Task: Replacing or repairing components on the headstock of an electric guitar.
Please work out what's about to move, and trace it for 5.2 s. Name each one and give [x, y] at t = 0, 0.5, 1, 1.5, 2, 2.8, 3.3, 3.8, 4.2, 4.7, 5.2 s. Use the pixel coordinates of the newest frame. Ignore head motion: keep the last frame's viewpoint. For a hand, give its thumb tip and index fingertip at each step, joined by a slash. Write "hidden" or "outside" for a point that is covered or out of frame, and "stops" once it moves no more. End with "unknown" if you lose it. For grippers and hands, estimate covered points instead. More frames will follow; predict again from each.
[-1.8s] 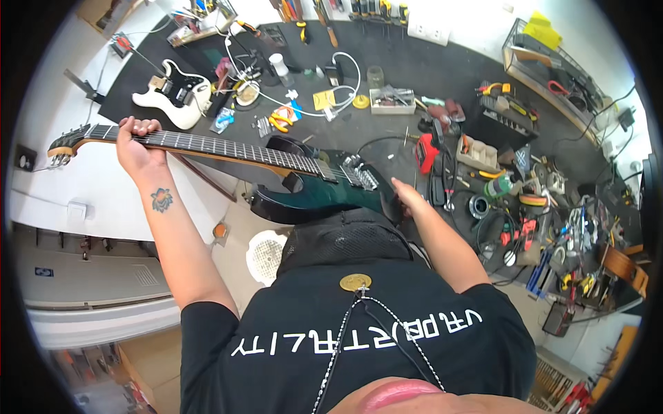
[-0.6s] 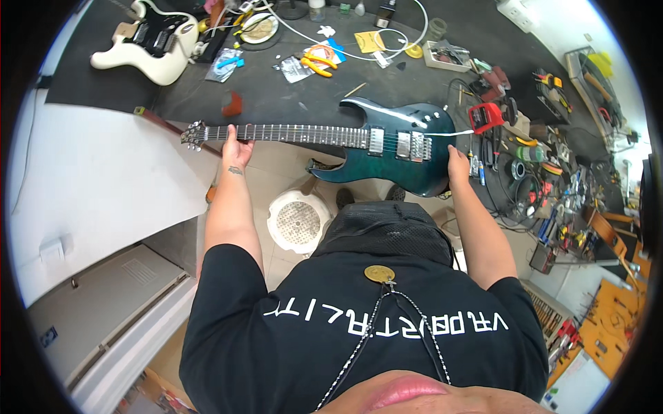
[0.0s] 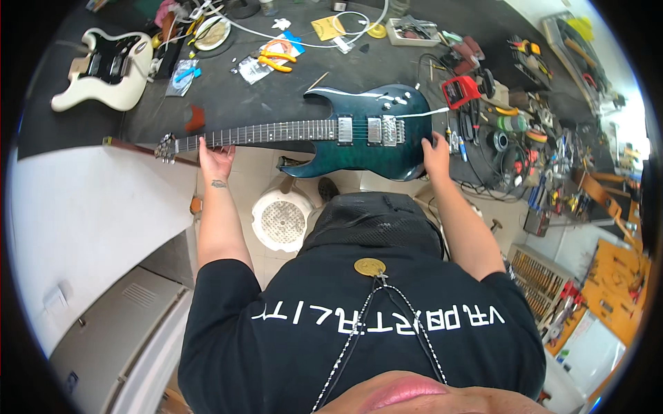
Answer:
teal electric guitar: [345, 130] [358, 122] [354, 114] [352, 128] [358, 117] [341, 138] stops
white round plastic stool: [283, 220] [283, 216] [306, 239] hidden hidden hidden hidden hidden hidden hidden hidden
left hand: [198, 136]/[214, 133] [282, 206]/[260, 199] [305, 237]/[275, 231] [307, 249]/[289, 252] [269, 167]/[269, 167] [231, 160]/[232, 159] [200, 160]/[201, 158] [159, 157]/[162, 152] [166, 152]/[165, 150] [150, 160]/[154, 159] [154, 142]/[161, 142]
right hand: [423, 138]/[433, 130] [430, 157]/[442, 138] [430, 152]/[443, 132] [428, 161]/[441, 142] [441, 143]/[450, 132] [363, 127]/[375, 119] [366, 119]/[374, 115] [365, 128]/[378, 123] [368, 125]/[377, 124] [348, 126]/[359, 123] [355, 128]/[369, 129]

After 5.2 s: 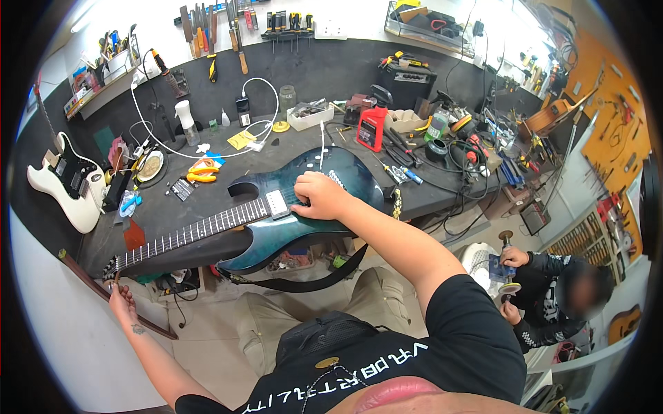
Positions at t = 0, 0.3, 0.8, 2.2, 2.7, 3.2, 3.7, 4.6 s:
left hand: [112, 281]/[120, 285] [113, 281]/[120, 284] [113, 282]/[120, 284] [109, 284]/[116, 286] [111, 283]/[115, 286] [111, 283]/[116, 286] [107, 289]/[113, 293] [111, 276]/[115, 271]
right hand: [295, 209]/[308, 200] [296, 209]/[309, 200] [295, 208]/[305, 198] [294, 203]/[303, 196] [295, 203]/[308, 197] [295, 201]/[302, 195] [291, 203]/[301, 196] [305, 196]/[311, 187]

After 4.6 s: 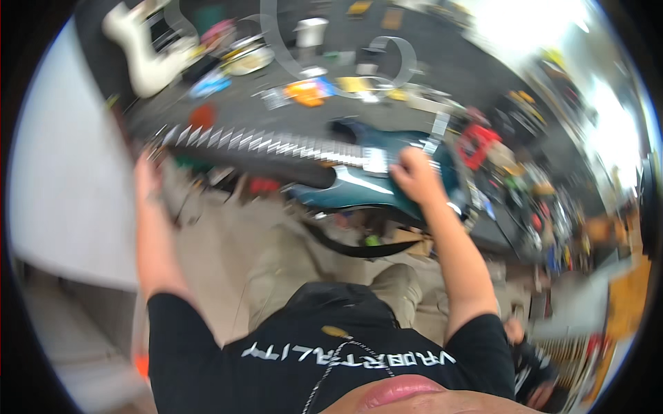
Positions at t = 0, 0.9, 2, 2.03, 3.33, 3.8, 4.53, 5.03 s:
left hand: [148, 146]/[155, 143] [139, 153]/[143, 158] [139, 153]/[144, 156] [139, 153]/[143, 156] [142, 130]/[139, 131] [153, 136]/[151, 139] [148, 135]/[141, 135] [147, 135]/[145, 138]

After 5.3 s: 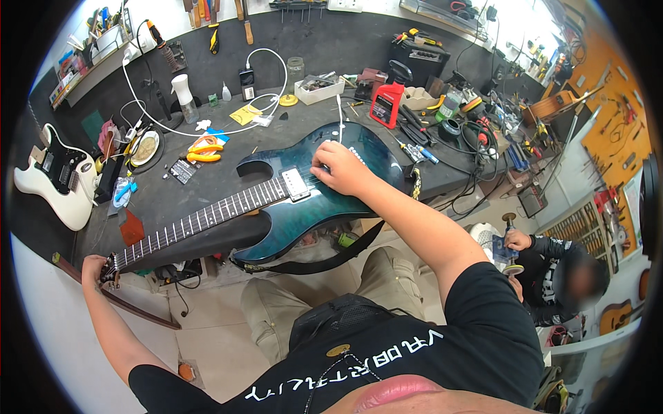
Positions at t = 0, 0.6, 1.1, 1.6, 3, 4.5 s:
left hand: [104, 260]/[106, 261] [110, 261]/[110, 262] [104, 260]/[104, 261] [106, 255]/[104, 260] [101, 254]/[104, 257] [113, 248]/[114, 255]

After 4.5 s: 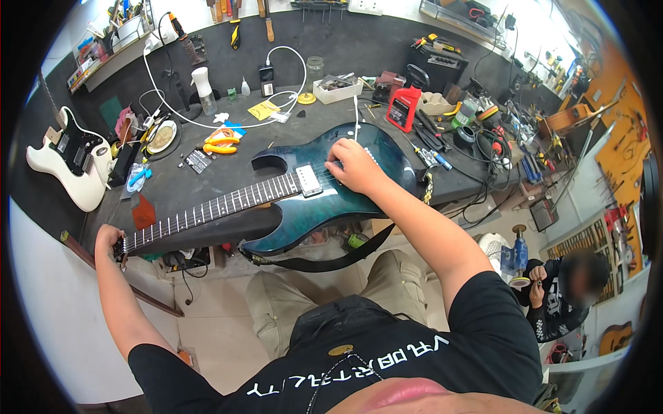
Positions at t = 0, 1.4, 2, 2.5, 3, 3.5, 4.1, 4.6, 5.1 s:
left hand: [122, 232]/[122, 240] [281, 287]/[279, 285] [281, 289]/[279, 285] [284, 284]/[283, 281] [126, 282]/[132, 275] [116, 263]/[125, 266] [119, 264]/[127, 267] [118, 264]/[126, 266] [161, 280]/[168, 281]
right hand: [328, 167]/[333, 161] [324, 185]/[341, 178] [324, 182]/[341, 177] [329, 178]/[340, 170] [324, 184]/[335, 173] stops

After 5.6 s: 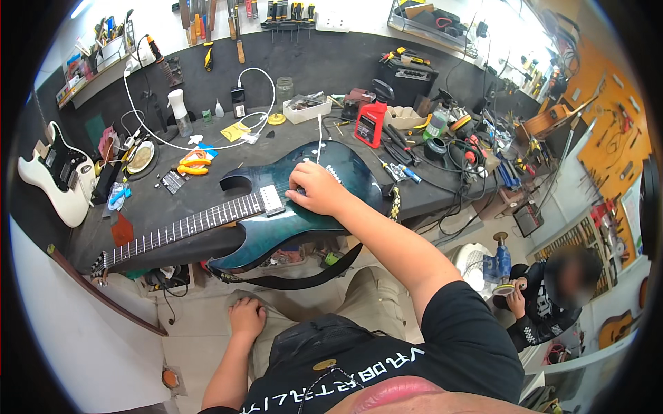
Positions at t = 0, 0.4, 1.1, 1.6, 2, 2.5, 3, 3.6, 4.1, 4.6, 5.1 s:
left hand: [262, 311]/[259, 307] [185, 294]/[184, 293] [101, 283]/[100, 285] [99, 283]/[101, 287] [98, 282]/[102, 287] [99, 283]/[98, 281] [101, 289]/[99, 286] [228, 355]/[230, 357] [100, 292]/[100, 292] [99, 261]/[100, 261] [99, 262]/[97, 263]
right hand: [289, 196]/[295, 188] [302, 188]/[311, 182] [291, 198]/[305, 192] unknown

